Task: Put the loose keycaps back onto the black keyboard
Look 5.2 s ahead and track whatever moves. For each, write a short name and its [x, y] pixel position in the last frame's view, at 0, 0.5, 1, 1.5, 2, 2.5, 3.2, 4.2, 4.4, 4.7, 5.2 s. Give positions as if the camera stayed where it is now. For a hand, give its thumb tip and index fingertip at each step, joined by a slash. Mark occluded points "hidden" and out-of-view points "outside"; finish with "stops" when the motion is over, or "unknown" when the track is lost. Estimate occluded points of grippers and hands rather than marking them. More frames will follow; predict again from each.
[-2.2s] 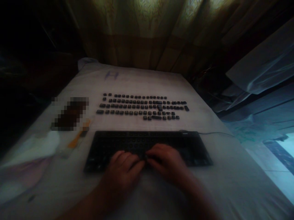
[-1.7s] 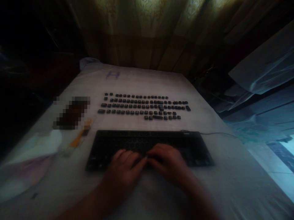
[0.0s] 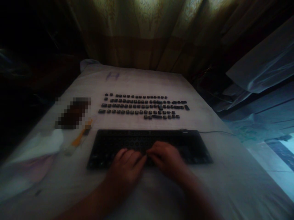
black keyboard: [149, 148] [149, 148] [149, 148] [149, 148] [149, 148] [146, 148] [135, 150] stops
small black keycap: [146, 117] [146, 117] [146, 117] [146, 117] [146, 117] [146, 117] [146, 117] [145, 117] [145, 117] [146, 123] [149, 147]
left hand: [142, 164]/[147, 158] [142, 165]/[147, 159] [141, 165]/[147, 159] [141, 164]/[147, 158] [140, 164]/[145, 159] [136, 164]/[144, 159] [132, 163]/[140, 157] [121, 163]/[127, 155] [122, 162]/[127, 155] [123, 164]/[130, 158] [135, 172]/[140, 170]
right hand: [151, 154]/[145, 156] [150, 154]/[145, 156] [151, 154]/[145, 155] [150, 154]/[146, 155] [176, 133]/[170, 131] [190, 132]/[196, 126] [184, 127]/[181, 122] [146, 118]/[146, 118] [146, 117]/[146, 118] [148, 124]/[147, 123] [150, 150]/[149, 148]

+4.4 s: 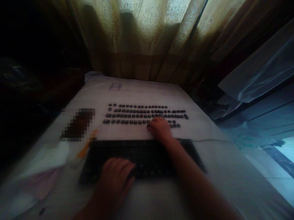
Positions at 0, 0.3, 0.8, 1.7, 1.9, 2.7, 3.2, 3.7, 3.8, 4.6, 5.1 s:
small black keycap: [148, 126] [152, 133] [155, 157] [149, 164] stops
left hand: [130, 174]/[135, 166] [132, 176]/[137, 170] [144, 184]/[148, 181] [144, 180]/[149, 170] stops
right hand: [149, 127]/[150, 128] [153, 134]/[152, 133] [156, 160]/[155, 159] [151, 168]/[148, 165] [151, 168]/[147, 166] [150, 167]/[145, 165] stops

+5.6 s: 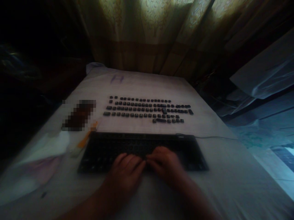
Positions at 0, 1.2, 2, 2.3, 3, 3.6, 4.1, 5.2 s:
small black keycap: [154, 121] [154, 121] [153, 121] [153, 121] [162, 130] [164, 134] [183, 140] [181, 140]
left hand: [142, 172]/[146, 164] [141, 172]/[147, 165] [138, 172]/[146, 165] [137, 170]/[146, 166] [133, 168]/[143, 162] [136, 175]/[142, 165] [128, 167]/[135, 157] [131, 166]/[137, 158]
right hand: [149, 160]/[144, 160] [156, 140]/[151, 142] [155, 122]/[154, 122] [154, 122]/[153, 122] [162, 132]/[161, 131] [163, 136]/[161, 133] [183, 142]/[181, 135] [181, 143]/[179, 136]

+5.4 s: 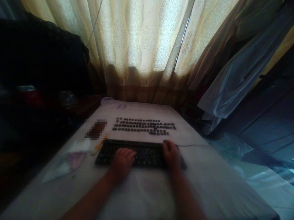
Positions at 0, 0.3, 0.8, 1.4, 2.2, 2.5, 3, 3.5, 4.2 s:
small black keycap: [164, 142] [163, 142] [161, 143] [155, 147] [151, 151] [149, 155] [150, 155] [149, 156] [146, 159]
left hand: [132, 158]/[136, 153] [132, 158]/[136, 154] [132, 159]/[138, 155] [134, 160]/[139, 158] [135, 160]/[141, 159] [135, 159]/[142, 159] [136, 161]/[141, 160] [137, 161]/[142, 159] [139, 160]/[144, 159]
right hand: [164, 144]/[164, 141] [163, 144]/[163, 142] [162, 144]/[161, 142] [156, 147]/[155, 146] [153, 152]/[151, 150] [151, 156]/[149, 154] [151, 156]/[149, 155] [151, 156]/[148, 155] [148, 160]/[146, 159]

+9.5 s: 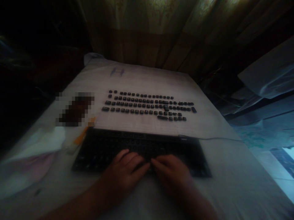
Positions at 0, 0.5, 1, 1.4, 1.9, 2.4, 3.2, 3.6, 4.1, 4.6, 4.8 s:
right hand: [159, 167]/[150, 162] [158, 167]/[150, 161] [157, 167]/[150, 162] [156, 167]/[149, 163] [157, 166]/[150, 163] [157, 166]/[150, 162] [157, 164]/[150, 162] [158, 162]/[152, 163] [171, 120]/[166, 118] [165, 120]/[162, 121] [164, 121]/[161, 122]

